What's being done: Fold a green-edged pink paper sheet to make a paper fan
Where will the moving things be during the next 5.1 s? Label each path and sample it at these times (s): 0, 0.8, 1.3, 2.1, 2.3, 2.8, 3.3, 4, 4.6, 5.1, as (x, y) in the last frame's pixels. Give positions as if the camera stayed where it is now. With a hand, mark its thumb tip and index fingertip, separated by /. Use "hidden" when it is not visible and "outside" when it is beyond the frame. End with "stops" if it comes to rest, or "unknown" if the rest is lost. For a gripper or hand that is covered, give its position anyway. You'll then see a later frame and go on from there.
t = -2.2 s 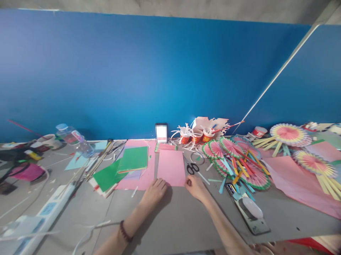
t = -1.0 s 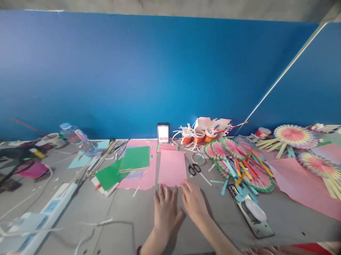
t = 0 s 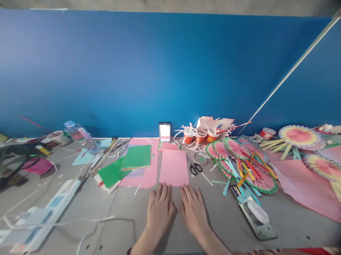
green-edged pink paper sheet: (174, 167) (174, 167) (174, 167) (172, 168) (172, 168) (173, 169) (176, 172) stops
left hand: (168, 201)/(171, 186) (159, 185)/(163, 180) (161, 182)/(162, 183) (161, 180)/(156, 175) (162, 180)/(157, 179) (162, 181)/(158, 181) (167, 186)/(162, 187) (174, 189)/(172, 193) (168, 188)/(171, 193) (167, 189)/(169, 194)
right hand: (180, 200)/(178, 187) (186, 195)/(181, 187) (190, 189)/(184, 181) (181, 185)/(182, 191) (181, 184)/(184, 191) (183, 184)/(187, 190) unknown

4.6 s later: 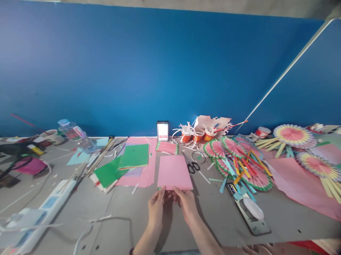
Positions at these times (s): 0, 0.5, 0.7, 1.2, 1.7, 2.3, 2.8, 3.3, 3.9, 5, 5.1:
green-edged pink paper sheet: (174, 172) (176, 172) (175, 173) (171, 173) (169, 173) (167, 173) (167, 173) (166, 173) (164, 173) (173, 182) (174, 182)
left hand: (166, 187)/(169, 192) (165, 187)/(166, 192) (164, 188)/(165, 192) (169, 190)/(170, 194) (166, 186)/(166, 190) (162, 188)/(162, 190) (159, 186)/(160, 188) unknown
right hand: (174, 186)/(173, 195) (176, 186)/(175, 194) (175, 187)/(174, 195) (173, 187)/(172, 197) (178, 185)/(176, 192) (179, 184)/(176, 191) (179, 185)/(178, 190) (178, 184)/(177, 193) (178, 186)/(176, 190) (174, 157)/(171, 160) (173, 158)/(170, 162)

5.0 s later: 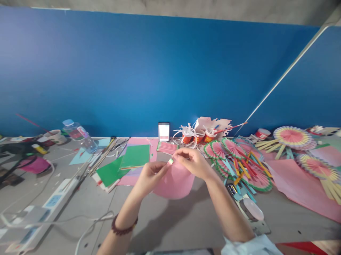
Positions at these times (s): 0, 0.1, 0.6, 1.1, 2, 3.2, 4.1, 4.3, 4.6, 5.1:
green-edged pink paper sheet: (175, 180) (176, 180) (181, 177) (179, 199) (176, 202) (178, 202) (171, 164) stops
left hand: (173, 165)/(170, 175) (173, 165)/(171, 174) (166, 165)/(166, 170) (164, 165)/(164, 167) (166, 174)/(168, 175) (163, 175)/(165, 175) (162, 183)/(164, 183) (163, 183)/(167, 182) (166, 184)/(172, 182) (164, 177)/(168, 180)
right hand: (175, 156)/(172, 159) (174, 157)/(172, 161) (184, 150)/(184, 152) (185, 156)/(185, 158) (180, 171)/(188, 177) (181, 171)/(180, 174) (187, 178)/(181, 180) (186, 180)/(180, 181) (184, 182)/(179, 183) (184, 177)/(182, 178)

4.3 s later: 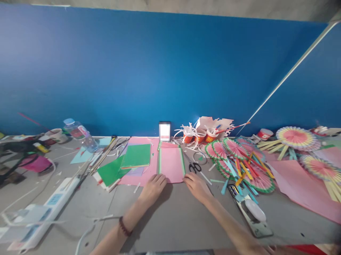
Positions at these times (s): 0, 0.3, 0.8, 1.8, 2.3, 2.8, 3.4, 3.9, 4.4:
left hand: (164, 183)/(167, 182) (166, 184)/(172, 182) (165, 177)/(169, 179) (177, 176)/(178, 177) stops

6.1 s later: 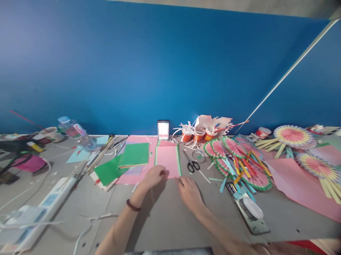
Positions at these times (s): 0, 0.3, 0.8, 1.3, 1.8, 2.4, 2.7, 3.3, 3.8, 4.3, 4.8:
right hand: (181, 187)/(174, 178) (181, 185)/(175, 179) (179, 186)/(173, 178) (176, 187)/(171, 179) (175, 189)/(169, 178) stops

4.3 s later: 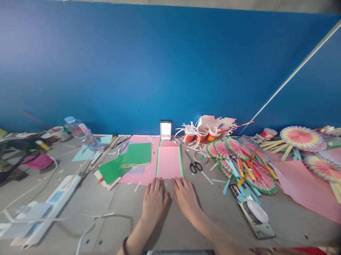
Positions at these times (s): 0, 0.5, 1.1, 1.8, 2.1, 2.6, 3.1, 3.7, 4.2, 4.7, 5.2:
left hand: (164, 191)/(165, 179) (164, 193)/(165, 179) (156, 176)/(161, 167) (164, 179)/(167, 178) (165, 178)/(166, 179) (165, 180)/(170, 175) (171, 186)/(177, 179) (168, 185)/(174, 183) (162, 176)/(165, 178) (161, 174)/(165, 176) (161, 171)/(165, 173)
right hand: (175, 190)/(171, 179) (175, 191)/(172, 180) (186, 179)/(181, 173) (181, 179)/(177, 177) (181, 178)/(177, 177) (185, 172)/(185, 172) (177, 179)/(176, 178) (194, 171)/(191, 167) (190, 174)/(186, 175) (188, 173)/(185, 175) (187, 170)/(184, 171)

